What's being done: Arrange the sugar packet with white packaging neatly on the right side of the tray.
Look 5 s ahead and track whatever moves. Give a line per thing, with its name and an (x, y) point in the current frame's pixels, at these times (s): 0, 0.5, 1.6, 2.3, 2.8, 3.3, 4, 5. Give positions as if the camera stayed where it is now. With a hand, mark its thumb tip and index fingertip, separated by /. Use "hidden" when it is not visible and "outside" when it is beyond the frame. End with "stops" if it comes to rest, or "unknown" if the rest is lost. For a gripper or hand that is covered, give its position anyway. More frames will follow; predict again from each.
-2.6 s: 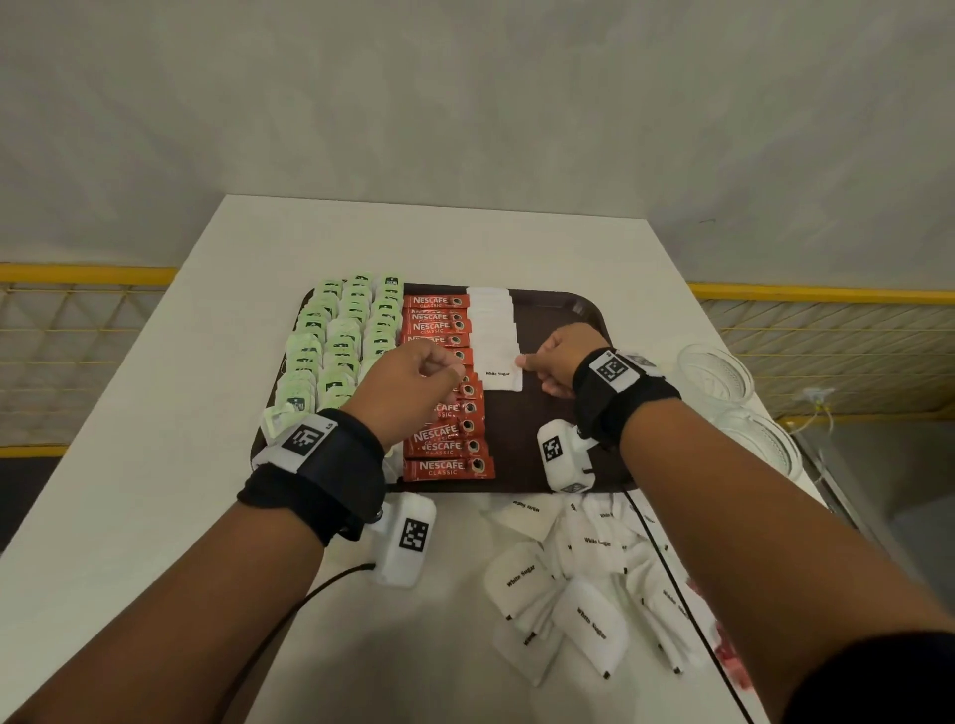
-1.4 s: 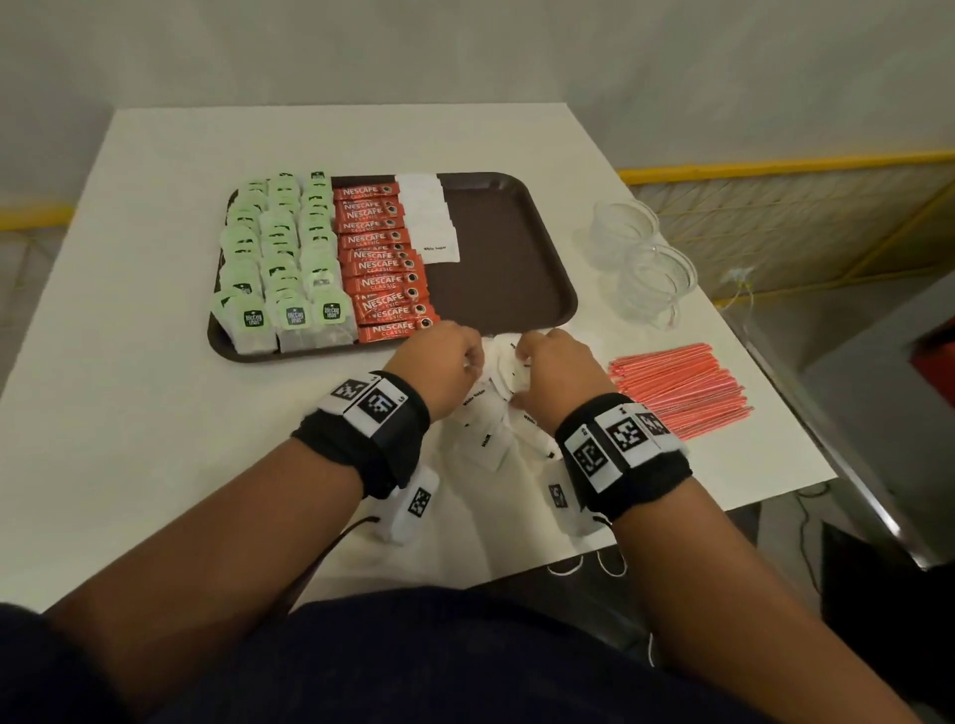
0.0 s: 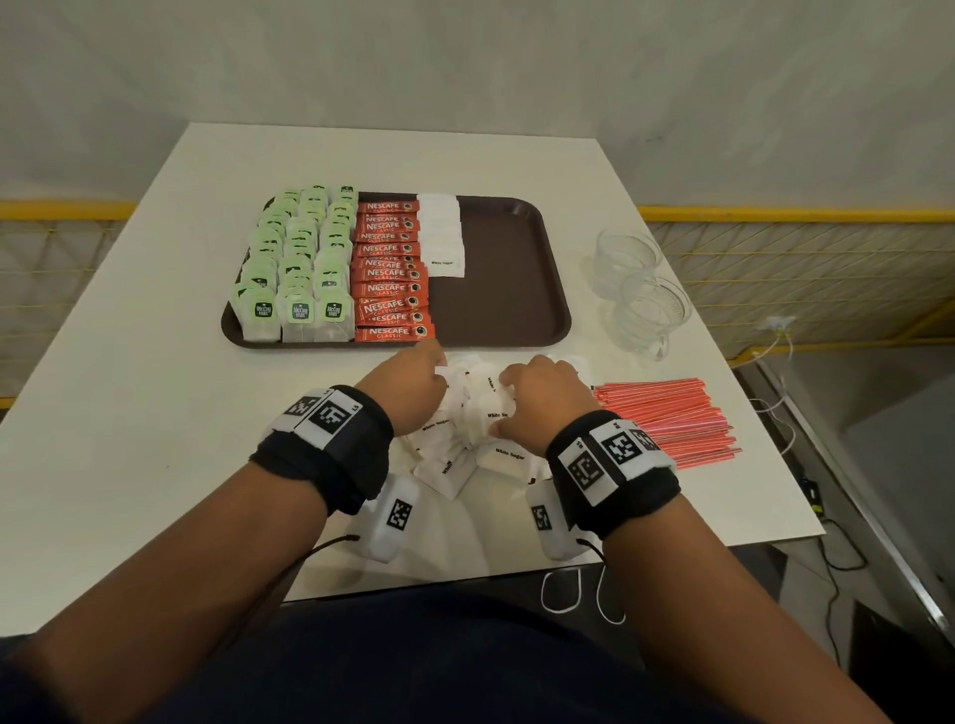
bunch of white sugar packets: (477, 397) (475, 388) (474, 378) (449, 349) (418, 312) (402, 293) (347, 248) (376, 262)
white sugar packet: hidden hidden hidden hidden (443, 322) (435, 288) (449, 268) (433, 260)
left hand: (434, 376)/(440, 370) (425, 360)/(441, 355) (397, 326)/(407, 314) (433, 300)/(448, 316) (422, 307)/(412, 287) (395, 262)/(396, 260) (332, 226)/(331, 228) (369, 238)/(365, 239)
right hand: (490, 424)/(505, 384) (491, 426)/(503, 372) (483, 395)/(492, 375) (450, 364)/(464, 335) (446, 329)/(469, 316) (444, 297)/(454, 290) (461, 262)/(468, 265) (446, 219)/(448, 218)

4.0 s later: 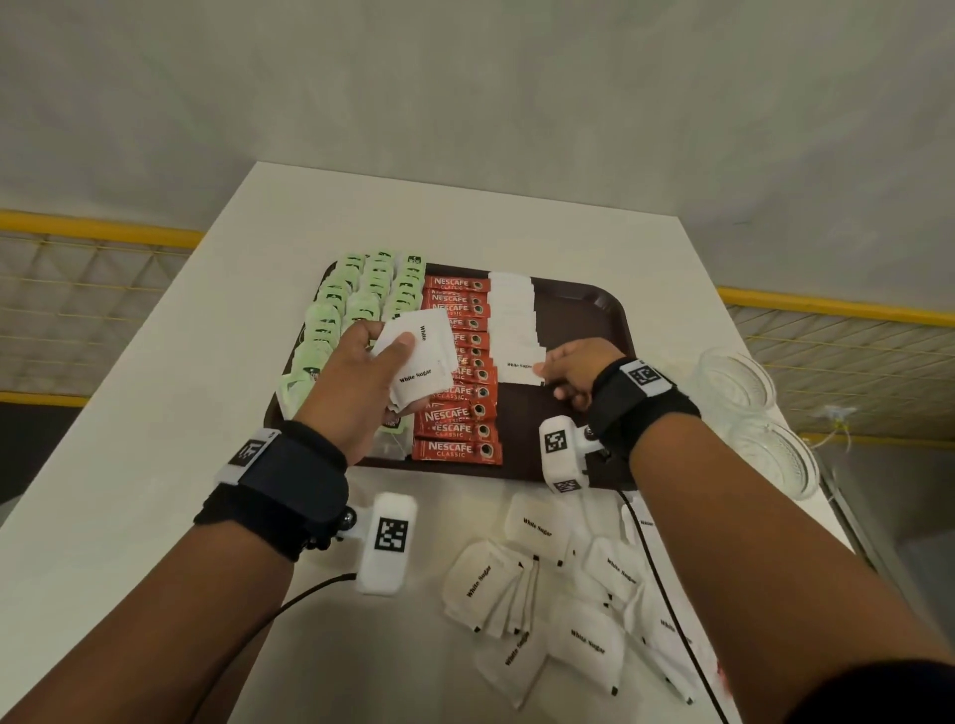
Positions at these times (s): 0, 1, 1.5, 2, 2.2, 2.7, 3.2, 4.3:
bunch of white sugar packets: (418, 355) (447, 371) (434, 375) (441, 375) (450, 370) (444, 368) stops
white sugar packet: hidden (522, 329) (526, 378) (518, 379) (516, 381) (516, 381) hidden hidden
white sugar packet: hidden hidden hidden hidden hidden (527, 351) (522, 388) (517, 398)
left hand: (407, 332)/(404, 332) (446, 347)/(438, 341) (430, 346)/(421, 340) (438, 358)/(429, 345) (447, 377)/(437, 346) (443, 371)/(434, 343) (439, 376)/(427, 345) (435, 363)/(426, 351)
right hand: (537, 367)/(542, 367) (533, 330)/(537, 330) (532, 366)/(527, 355) (518, 364)/(519, 348) (502, 331)/(516, 342) (537, 354)/(542, 347) (527, 383)/(538, 372) (550, 383)/(558, 383)

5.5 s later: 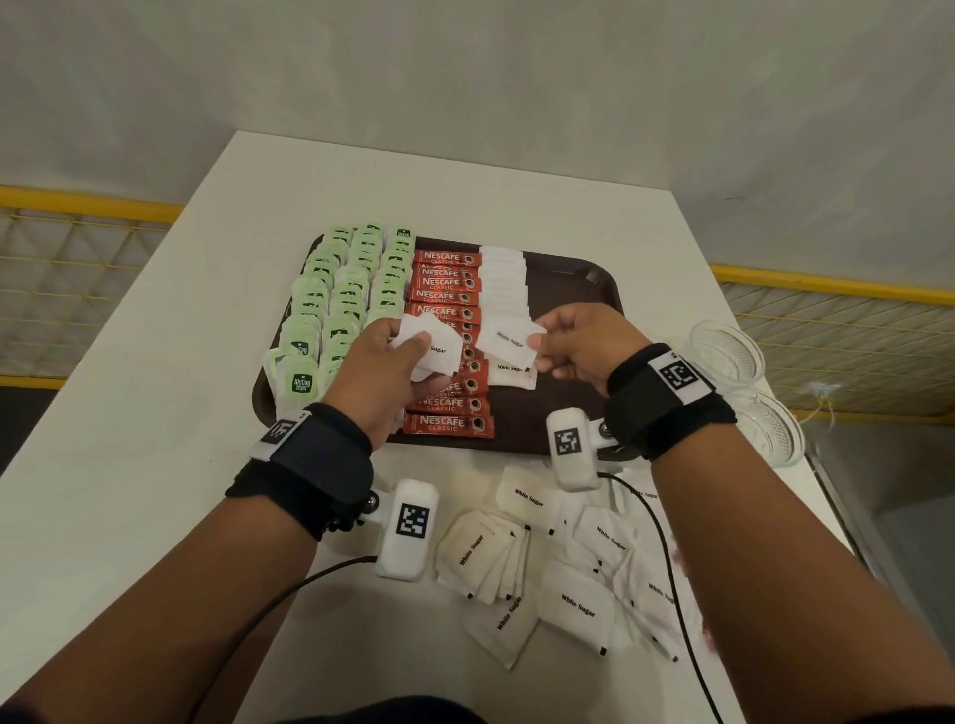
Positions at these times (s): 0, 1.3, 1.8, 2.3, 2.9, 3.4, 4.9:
white sugar packet: (509, 339) (513, 378) hidden hidden hidden hidden hidden
white sugar packet: hidden (507, 348) (512, 385) (517, 399) (517, 399) hidden hidden
white sugar packet: hidden (437, 356) (443, 370) (487, 381) (493, 352) (518, 402) (522, 411)
left hand: (426, 332)/(426, 327) (424, 349)/(432, 334) (438, 356)/(440, 349) (476, 372)/(481, 362) (466, 373)/(461, 364) (445, 380)/(451, 384) (504, 574)/(478, 527)
right hand: (529, 343)/(531, 337) (525, 343)/(532, 340) (525, 373)/(541, 374) (495, 371)/(501, 366) (513, 359)/(514, 358) (541, 398)/(545, 401) (521, 516)/(547, 485)

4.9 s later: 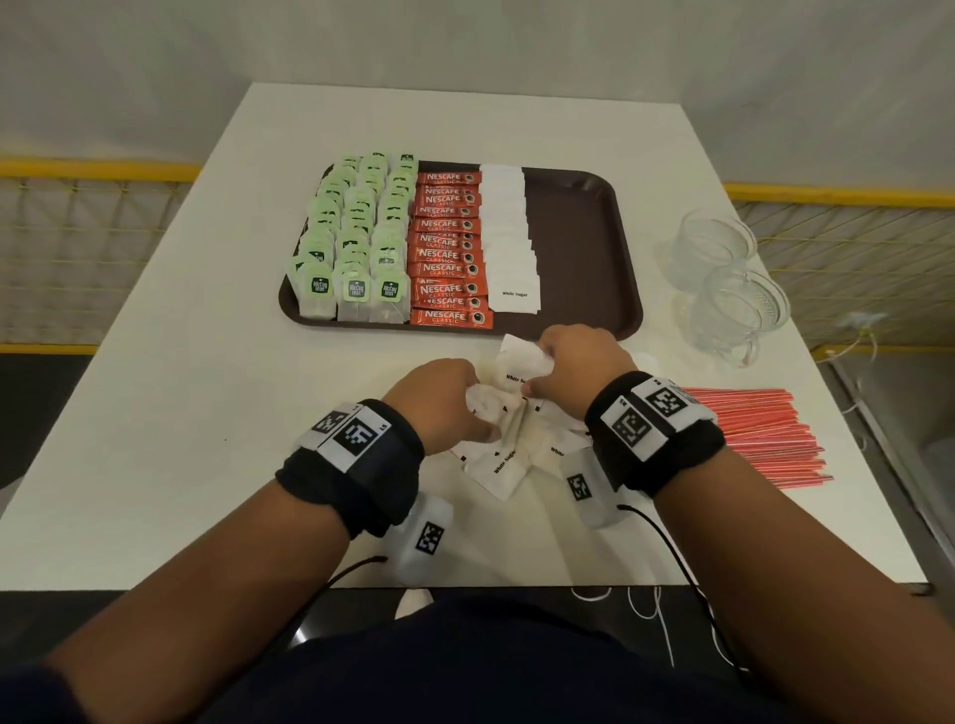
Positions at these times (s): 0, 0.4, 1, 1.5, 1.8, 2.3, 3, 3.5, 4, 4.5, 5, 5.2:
bunch of white sugar packets: (492, 409) (472, 385) (474, 304) (445, 261) (435, 259) (446, 268) (436, 269) (436, 269) (458, 186) (451, 160) (456, 182) (459, 180)
white sugar packet: (521, 363) (534, 326) (512, 305) (507, 258) (526, 296) (517, 303) hidden hidden hidden hidden hidden hidden
white sugar packet: hidden hidden hidden hidden hidden hidden (517, 287) (517, 311) stops
white sugar packet: hidden hidden hidden hidden hidden hidden hidden hidden (506, 184) (556, 169) (544, 182) (542, 178)
left hand: (501, 430)/(478, 396) (492, 397)/(469, 368) (475, 284)/(490, 275) (465, 263)/(457, 234) (452, 258)/(439, 228) (460, 268)/(450, 237) (450, 265)/(440, 243) (443, 263)/(435, 242) (481, 180)/(477, 165) (459, 145)/(471, 145) (461, 173)/(470, 162) (475, 176)/(472, 160)
right hand: (517, 386)/(541, 362) (533, 339)/(548, 335) (512, 312)/(502, 303) (511, 265)/(523, 259) (538, 296)/(547, 295) (518, 268)/(542, 270) (524, 279)/(529, 270) (514, 306)/(527, 293) (516, 192)/(531, 191) (570, 166)/(577, 161) (550, 186)/(564, 191) (544, 161)/(563, 182)

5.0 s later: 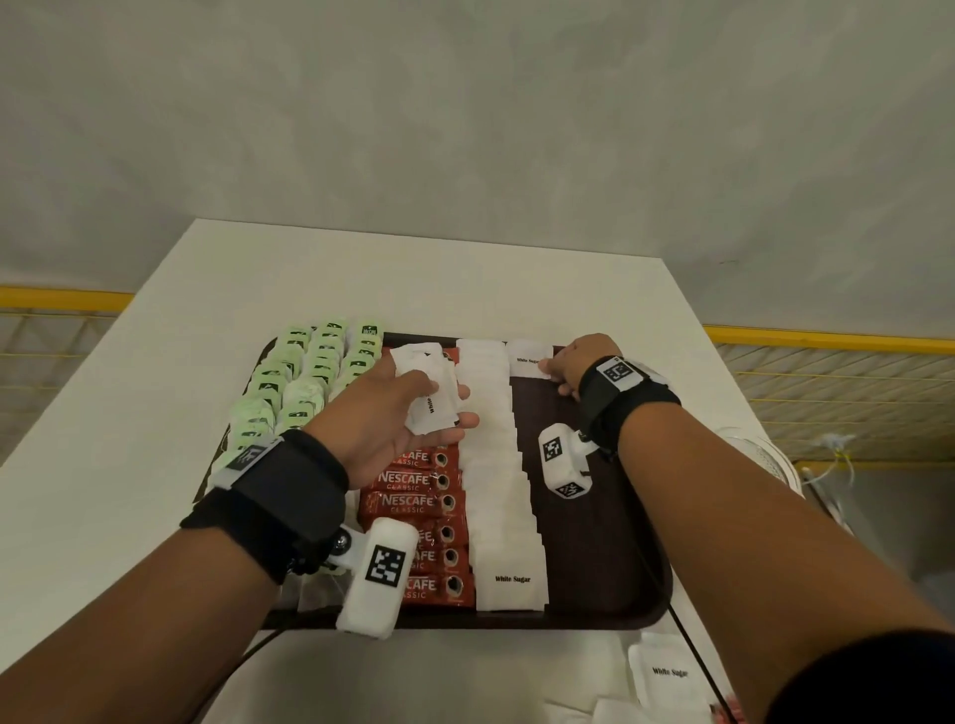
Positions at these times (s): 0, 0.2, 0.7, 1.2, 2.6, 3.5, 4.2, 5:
bunch of white sugar packets: (428, 387) (432, 386) (440, 362) (428, 371) (421, 373) (455, 392) (434, 390) hidden
white sugar packet: hidden hidden (488, 382) (534, 369) hidden hidden hidden hidden
white sugar packet: hidden hidden hidden hidden (545, 369) (535, 391) hidden hidden
white sugar packet: hidden hidden hidden hidden hidden (477, 396) (547, 379) (534, 386)
left hand: (434, 384)/(446, 362) (453, 389)/(448, 359) (466, 367)/(462, 346) (437, 361)/(439, 349) (435, 366)/(445, 358) (477, 414)/(468, 388) (428, 389)/(441, 376) (454, 411)/(449, 388)
right hand: (537, 363)/(553, 373) (531, 342)/(553, 365) (504, 372)/(505, 365) (552, 370)/(553, 374) (563, 374)/(570, 371) (481, 360)/(488, 358) (568, 385)/(567, 385) (540, 362)/(558, 373)

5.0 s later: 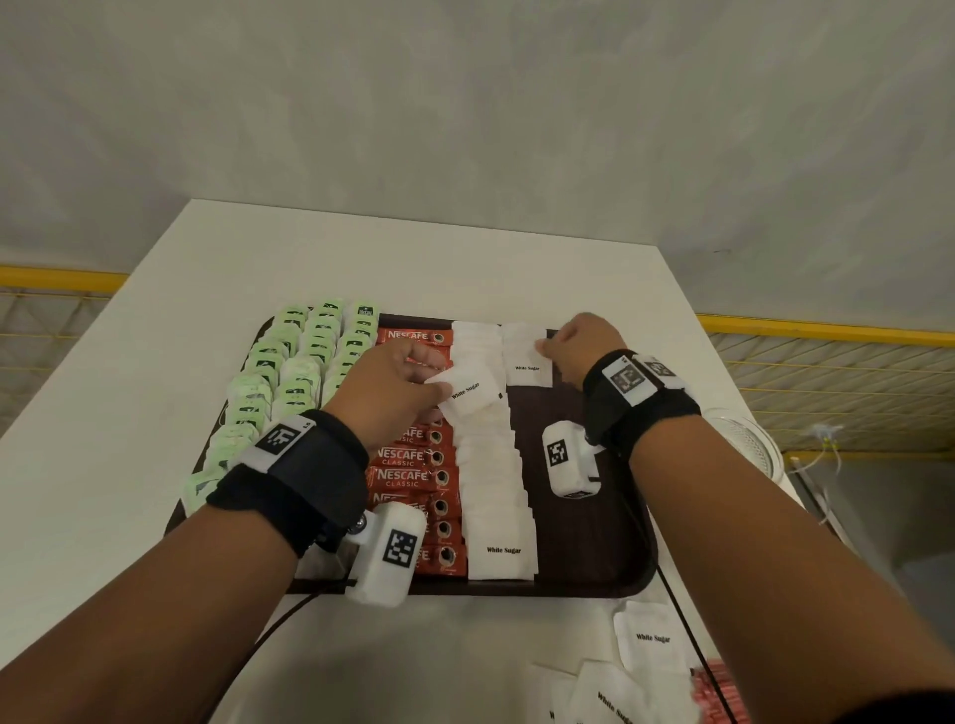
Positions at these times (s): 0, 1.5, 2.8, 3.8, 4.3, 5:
white sugar packet: (466, 390) (529, 379) stops
bunch of white sugar packets: hidden outside outside (515, 550) (452, 429) (457, 350)
white sugar packet: hidden hidden hidden hidden (491, 421) (538, 336)
left hand: (448, 388)/(444, 366) (532, 562)/(527, 562) outside/(582, 718) (507, 518)/(506, 477) (458, 404)/(459, 388) (457, 338)/(455, 330)
right hand: (534, 343)/(552, 354) (574, 556)/(603, 549) outside (526, 549)/(558, 487) (509, 427)/(508, 419) (551, 344)/(558, 341)

